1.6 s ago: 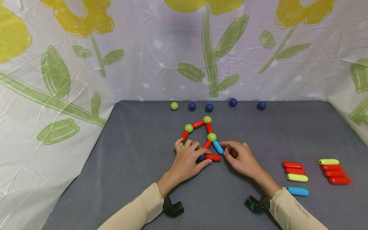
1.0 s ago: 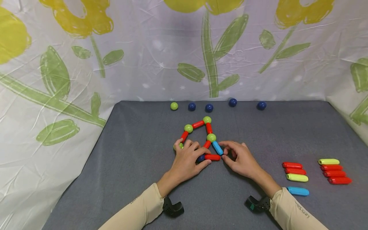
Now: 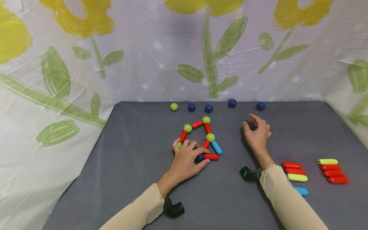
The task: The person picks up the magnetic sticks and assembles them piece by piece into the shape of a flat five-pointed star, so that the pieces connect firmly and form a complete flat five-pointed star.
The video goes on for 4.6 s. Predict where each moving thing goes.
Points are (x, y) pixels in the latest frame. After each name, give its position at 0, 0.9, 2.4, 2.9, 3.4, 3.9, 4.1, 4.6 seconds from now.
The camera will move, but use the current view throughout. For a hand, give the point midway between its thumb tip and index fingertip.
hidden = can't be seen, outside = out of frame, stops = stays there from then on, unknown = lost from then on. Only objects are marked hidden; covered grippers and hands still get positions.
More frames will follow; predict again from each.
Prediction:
dark blue magnetic ball: (261, 106) (260, 107) (248, 118) (239, 124) (229, 141) (225, 156) stops
right hand: (241, 118) (256, 104) (242, 116) (233, 124) (223, 140) (218, 156) stops

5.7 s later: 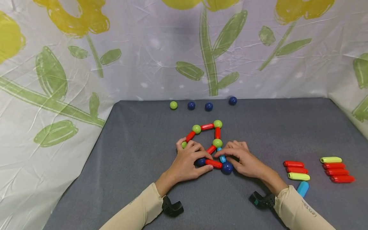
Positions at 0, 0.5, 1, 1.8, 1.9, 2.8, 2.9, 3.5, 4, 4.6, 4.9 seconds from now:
magnetic stick and ball assembly: (205, 145) (205, 145) (204, 142) (206, 138) stops
dark blue magnetic ball: (227, 168) (227, 168) (225, 163) (213, 163) (214, 162) (206, 161) (204, 159) stops
left hand: (208, 162) (208, 162) (203, 156) (195, 150) (198, 150) (202, 153) (201, 152) (203, 153) (204, 146) (205, 149) (204, 150)
right hand: (216, 157) (217, 157) (217, 148) (219, 145) (218, 146) (223, 148) (226, 148) (243, 140) (267, 146) (287, 171) (286, 173)

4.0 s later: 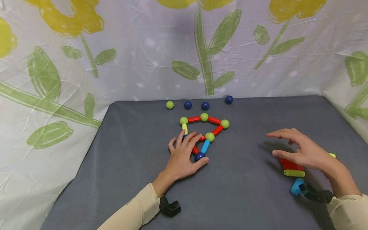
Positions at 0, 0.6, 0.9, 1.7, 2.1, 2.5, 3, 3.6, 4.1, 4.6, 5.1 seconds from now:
light blue magnetic stick: (297, 187) (299, 188) (297, 184) (295, 177) (282, 167) (274, 156) (260, 141) (258, 140) (253, 140) (235, 145) (228, 149)
yellow-green magnetic stick: (294, 173) (294, 173) (294, 173) (293, 171) (281, 161) (272, 150) (260, 137) stops
red magnetic stick: (293, 167) (293, 167) (293, 167) (291, 165) (280, 156) (271, 146) (260, 133) stops
red magnetic stick: (287, 162) (287, 162) (287, 162) (288, 159) (277, 150) (269, 141) (259, 128) stops
right hand: (263, 144) (283, 168) (282, 171) (283, 167) (272, 158) (264, 148) (252, 134) (248, 139) (242, 140) (227, 145) (221, 149)

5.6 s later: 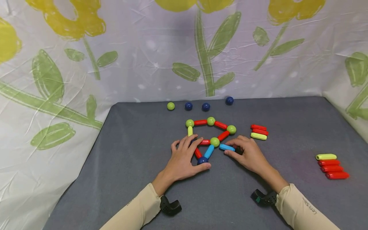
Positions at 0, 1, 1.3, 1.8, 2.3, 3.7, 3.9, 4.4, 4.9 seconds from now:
magnetic stick and ball assembly: (207, 139) (204, 136) (204, 136) (206, 137) (209, 139) (210, 139) (211, 139) (207, 138) (197, 139)
dark blue magnetic ball: (203, 162) (201, 159) (202, 159) (202, 160) (203, 162) (203, 162) (202, 161) (198, 160) (186, 161)
light blue magnetic stick: (227, 148) (223, 143) (223, 143) (225, 145) (227, 147) (226, 146) (227, 146) (223, 146) (212, 148)
yellow-green magnetic stick: (259, 136) (259, 136) (258, 135) (242, 137) (239, 137) (235, 139) (234, 139) (230, 139) (220, 141)
right hand: (220, 149) (228, 140) (249, 134) (236, 139) (233, 140) (225, 145) (225, 145) (229, 135) (223, 120)

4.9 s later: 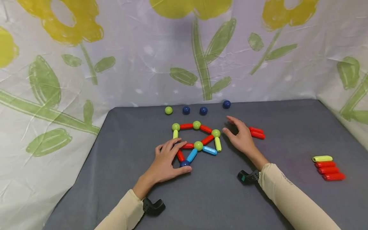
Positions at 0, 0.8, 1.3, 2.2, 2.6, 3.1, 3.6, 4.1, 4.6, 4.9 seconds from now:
dark blue magnetic ball: (185, 165) (185, 165) (185, 165) (185, 164) (185, 165) (183, 163) (177, 163) hidden hidden hidden
dark blue magnetic ball: (227, 104) (226, 105) (225, 106) (221, 117) (222, 125) (226, 133) (224, 145) (216, 155) stops
left hand: (185, 154) (184, 154) (185, 154) (184, 153) (184, 153) (183, 151) (181, 152) (187, 149) (198, 150) (199, 152)
right hand: (220, 123) (221, 104) (219, 105) (215, 116) (216, 124) (219, 132) (217, 145) (211, 156) stops

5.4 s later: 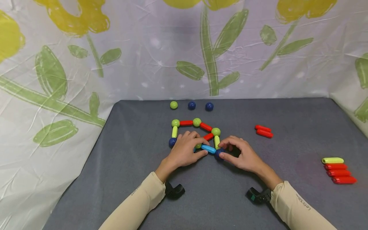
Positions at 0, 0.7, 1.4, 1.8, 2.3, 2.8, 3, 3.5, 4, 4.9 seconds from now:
dark blue magnetic ball: (220, 154) (222, 162) (221, 162) (212, 165) (203, 167) (202, 165) (193, 164) (190, 161) (189, 160) hidden
light blue magnetic stick: (209, 149) (211, 154) (211, 154) (205, 154) (200, 154) (200, 155) (195, 155) (191, 154) hidden hidden
yellow-green magnetic stick: (217, 142) (222, 149) (221, 148) (218, 153) (212, 158) (212, 158) (206, 158) (201, 158) (199, 157) hidden
red magnetic stick: (265, 134) (265, 134) (265, 134) (265, 134) (265, 134) (265, 134) (265, 134) (263, 132) (253, 132) (230, 147)
red magnetic stick: (263, 128) (263, 128) (263, 128) (263, 128) (263, 128) (263, 128) (263, 128) (261, 127) (262, 136) (243, 148)
left hand: (204, 149) (206, 154) (194, 151) (186, 144) (182, 138) (203, 154) (197, 152) stops
right hand: (215, 150) (215, 151) (217, 141) (218, 143) (217, 147) (217, 146) (217, 147) (248, 126) (247, 131) (223, 147)

